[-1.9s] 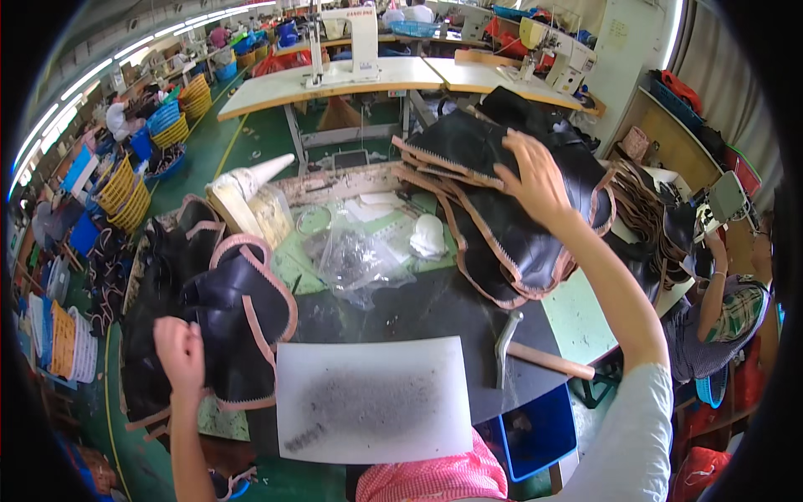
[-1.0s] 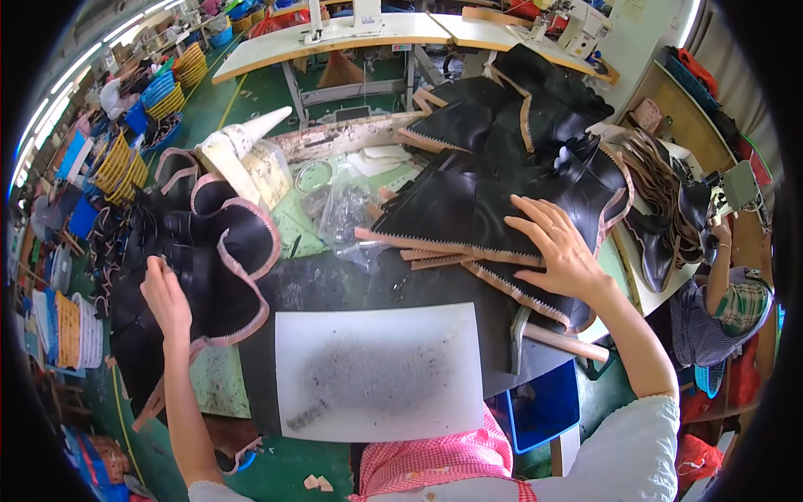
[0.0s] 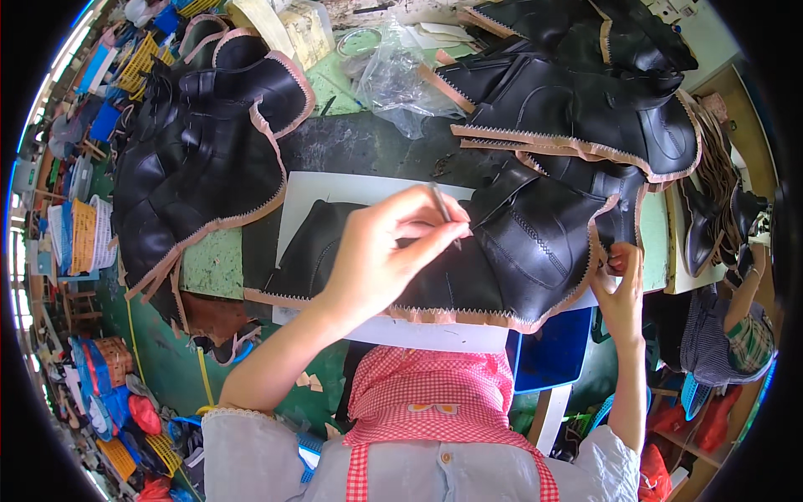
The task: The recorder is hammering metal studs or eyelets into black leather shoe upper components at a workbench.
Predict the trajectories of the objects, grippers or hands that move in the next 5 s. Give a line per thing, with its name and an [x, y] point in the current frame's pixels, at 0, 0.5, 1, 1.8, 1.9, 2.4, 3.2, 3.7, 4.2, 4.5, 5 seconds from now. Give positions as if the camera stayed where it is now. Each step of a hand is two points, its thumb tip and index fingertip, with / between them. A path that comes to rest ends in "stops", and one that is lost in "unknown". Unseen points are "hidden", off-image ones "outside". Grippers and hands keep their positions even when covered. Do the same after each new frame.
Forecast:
hammer with wooden handle: [598, 269] [600, 273] [676, 280] [531, 268] [532, 269] [535, 272] [533, 265] [545, 260] [521, 264] [573, 247] [511, 270]
thin metal punch: [445, 213] [440, 230] [457, 237] [428, 207] [450, 218] [450, 216] [441, 214] [452, 240] [425, 214] [444, 230] [423, 218]
black leather shoe upper: [464, 257] [427, 277] stops
left hand: [455, 229]/[457, 217] [455, 242]/[453, 236] [461, 256]/[458, 245] [443, 220]/[445, 208] [458, 235]/[460, 220] [458, 231]/[459, 222] [450, 225]/[455, 222] [452, 249]/[455, 236] [433, 223]/[439, 219] [445, 246]/[443, 233] [429, 231]/[438, 225]
right hand: [596, 274]/[614, 251] [597, 295]/[604, 287] [665, 306]/[664, 294] [529, 288]/[534, 280] [528, 288]/[535, 280] [522, 295]/[531, 279] [518, 287]/[521, 274] [520, 292]/[529, 260] [511, 284]/[512, 270] [541, 282]/[544, 264] [501, 291]/[505, 279]

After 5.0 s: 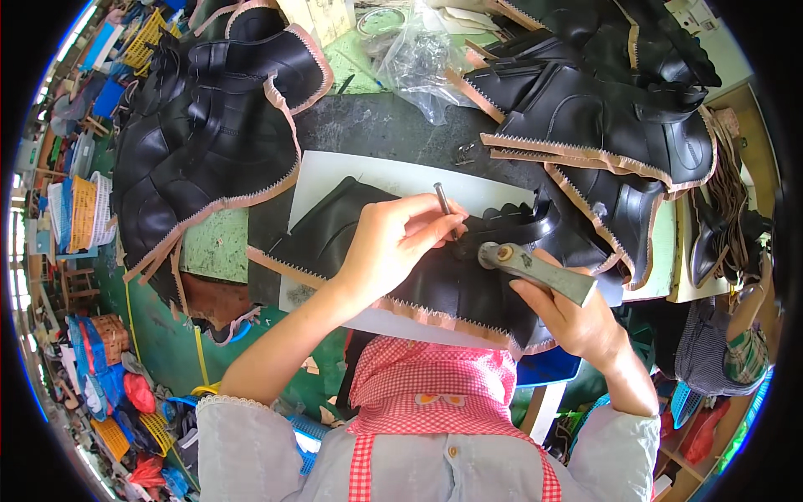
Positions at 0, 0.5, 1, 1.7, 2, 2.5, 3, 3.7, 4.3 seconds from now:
hammer with wooden handle: [537, 270] [553, 274] [603, 239] [584, 310] [512, 363] [561, 297] [592, 293] [557, 284] [561, 286]
thin metal punch: [445, 208] [447, 221] [454, 201] [466, 164] [473, 143] [484, 246] [477, 260] [484, 253] [494, 231]
black leather shoe upper: [442, 270] [442, 270] [415, 237] [194, 118] stops
black leather shoe upper: [606, 120] [606, 120] [606, 120] [576, 167] [501, 262] [475, 265] [467, 271] [447, 272] [447, 272]
left hand: [452, 222]/[460, 217] [447, 235]/[455, 230] [325, 174]/[294, 163] [163, 109]/[208, 92] [459, 161]/[455, 168] [472, 257]/[476, 253] [475, 271]/[454, 267] [471, 264]/[478, 255] [494, 246]/[502, 233]
right hand: [520, 288]/[525, 278] [525, 295]/[534, 282] [584, 246]/[597, 236] [604, 288]/[601, 257] [515, 348]/[523, 329] [556, 310]/[564, 299] [569, 308]/[581, 290] [556, 299]/[554, 283] [549, 301]/[558, 287]

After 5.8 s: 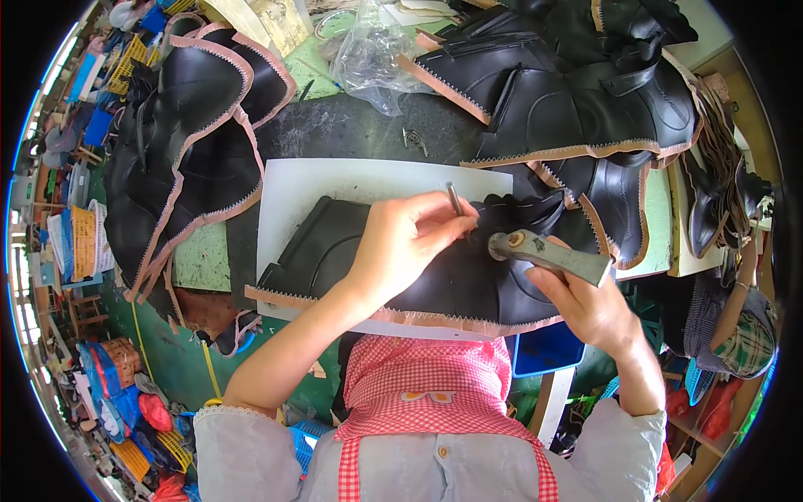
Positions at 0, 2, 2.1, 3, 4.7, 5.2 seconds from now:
hammer with wooden handle: [550, 256] [533, 280] [528, 271] [648, 138] [548, 264] [577, 262]
thin metal punch: [457, 207] [431, 223] [422, 203] hidden [457, 204] [463, 216]
black leather shoe upper: [424, 265] [424, 265] [424, 265] [194, 140] [184, 158] [184, 158]
black leather shoe upper: [580, 110] [580, 110] [580, 110] [583, 107] [429, 269] [429, 269]
left hand: [465, 222]/[469, 219] [434, 230]/[436, 224] [428, 208]/[429, 215] [133, 166]/[123, 163] [471, 222]/[470, 212] [472, 231]/[476, 222]
right hand: [535, 274]/[535, 263] [507, 304]/[511, 283] [509, 299]/[512, 282] [647, 151]/[638, 115] [525, 282]/[540, 273] [545, 282]/[554, 268]

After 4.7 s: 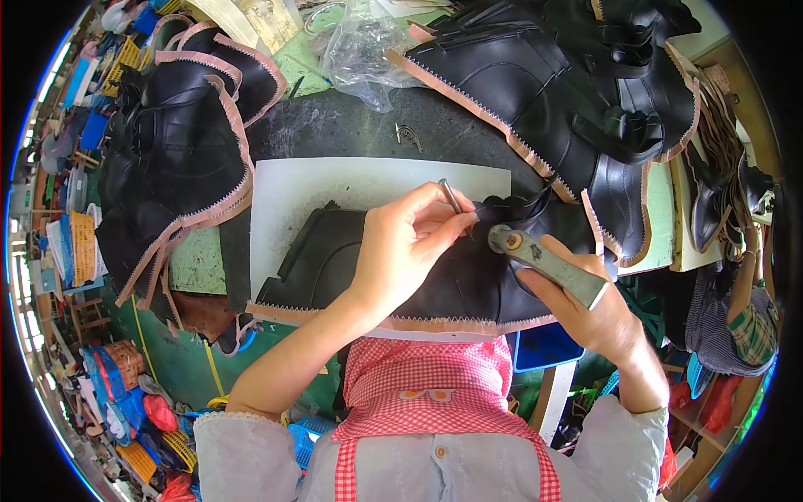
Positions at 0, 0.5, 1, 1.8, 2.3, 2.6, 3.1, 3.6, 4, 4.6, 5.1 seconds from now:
hammer with wooden handle: [547, 264] [577, 263] [627, 261] [539, 255] [527, 269] [544, 255] [523, 289] [583, 205] [692, 182] [691, 165] [468, 351]
thin metal punch: [453, 202] [459, 214] [481, 235] [434, 206] [432, 210] [448, 225] [414, 175] [89, 168] [90, 151] [171, 152] [410, 243]
black leather shoe upper: [433, 270] [433, 270] [433, 270] [433, 270] [433, 270] [433, 270] [421, 262] [178, 140] [172, 162] stops
black leather shoe upper: [546, 113] [546, 113] [546, 113] [546, 113] [546, 113] [546, 113] [546, 113] [546, 113] [546, 113] [544, 81] [405, 269]
left hand: [468, 221]/[466, 211] [468, 230]/[473, 220] [469, 245]/[474, 231] [442, 222]/[447, 214] [437, 223]/[446, 215] [445, 244]/[446, 235] [429, 189]/[400, 188] [110, 156]/[92, 180] [92, 167]/[108, 149] [172, 152]/[179, 135] [419, 263]/[428, 245]
right hand: [523, 282]/[539, 272] [544, 284]/[553, 269] [587, 305]/[577, 282] [522, 279]/[523, 261] [506, 291]/[516, 281] [522, 284]/[534, 269] [498, 305]/[515, 294] [582, 212]/[596, 174] [658, 163]/[647, 133] [666, 151]/[661, 130] [478, 361]/[467, 322]

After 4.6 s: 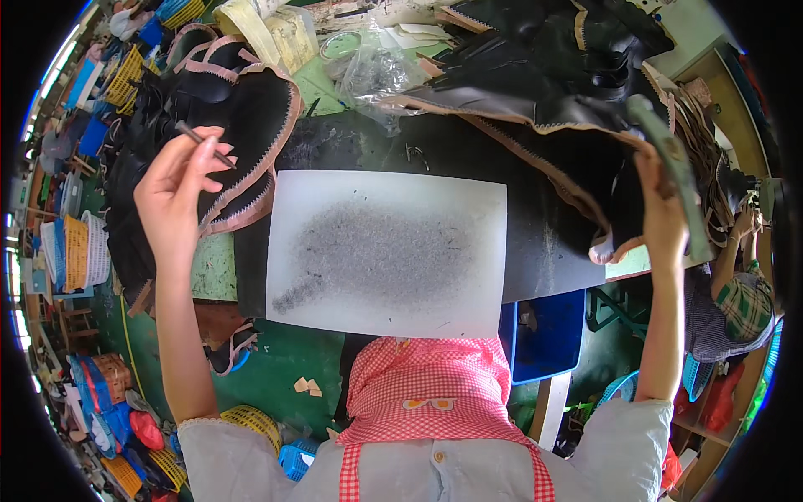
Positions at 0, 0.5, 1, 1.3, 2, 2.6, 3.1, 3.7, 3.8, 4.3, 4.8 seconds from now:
hammer with wooden handle: [668, 169] [480, 344] [526, 279] [524, 290] [532, 266] [528, 268] [623, 276] [517, 282] stops
thin metal punch: [206, 146] [431, 240] [434, 234] [441, 235] [451, 234] [435, 223] [466, 257] [415, 225] [416, 225] [425, 240] [411, 225]
black leather shoe upper: [540, 107] [418, 274] [411, 285] stops
left hand: [208, 145]/[215, 130] [440, 257]/[447, 241] [444, 248]/[444, 240] [447, 249]/[448, 242] [456, 249]/[456, 239] [442, 232]/[450, 228] [462, 268]/[461, 253] [423, 235]/[428, 229] [423, 235]/[430, 227] [430, 255]/[437, 247] [426, 241]/[429, 236]
right hand: [645, 160]/[640, 143] [488, 354]/[478, 316] [513, 287]/[526, 276] [508, 294]/[521, 284] [513, 286]/[525, 271] [508, 287]/[514, 278] [560, 283]/[573, 263] [496, 300]/[509, 291] stops

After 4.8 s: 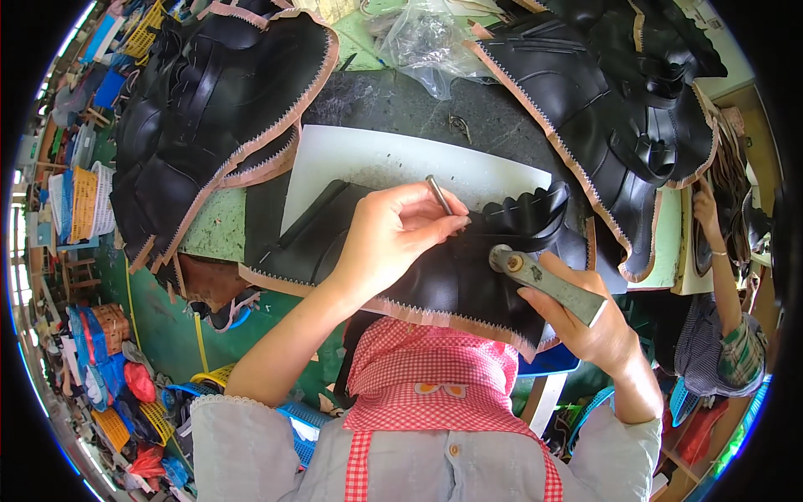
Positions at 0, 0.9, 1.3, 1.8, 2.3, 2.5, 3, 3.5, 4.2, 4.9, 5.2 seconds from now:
hammer with wooden handle: [547, 282] [545, 265] [602, 275] [538, 280] [604, 194] [613, 197] [608, 199] [555, 314] [548, 253] [549, 252] [580, 287]
thin metal punch: [443, 201] [450, 201] [463, 230] [443, 165] hidden hidden hidden [161, 90] [450, 211] [458, 202] hidden
black leather shoe upper: [432, 264] [432, 264] [432, 264] [430, 252] [191, 83] [198, 104] [180, 106] [172, 127] stops
black leather shoe upper: [590, 120] [590, 120] [590, 120] [590, 120] [590, 120] [590, 120] [597, 104] [433, 217] [417, 254] stops
left hand: [457, 221]/[460, 215] [458, 220]/[465, 216] [459, 245]/[459, 232] [458, 183]/[424, 171] [112, 112]/[95, 133] [214, 112]/[203, 114] [207, 105]/[212, 113] [154, 86]/[182, 62] [454, 223]/[458, 213] [472, 223]/[472, 212] [479, 245]/[484, 230]
right hand: [523, 298]/[536, 287] [523, 286]/[529, 274] [557, 295]/[568, 270] [514, 296]/[532, 287] [605, 209]/[626, 171] [619, 198]/[620, 192] [611, 201]/[625, 162] [551, 298]/[557, 256] [530, 271]/[541, 263] [532, 273]/[540, 260] [537, 303]/[548, 259]

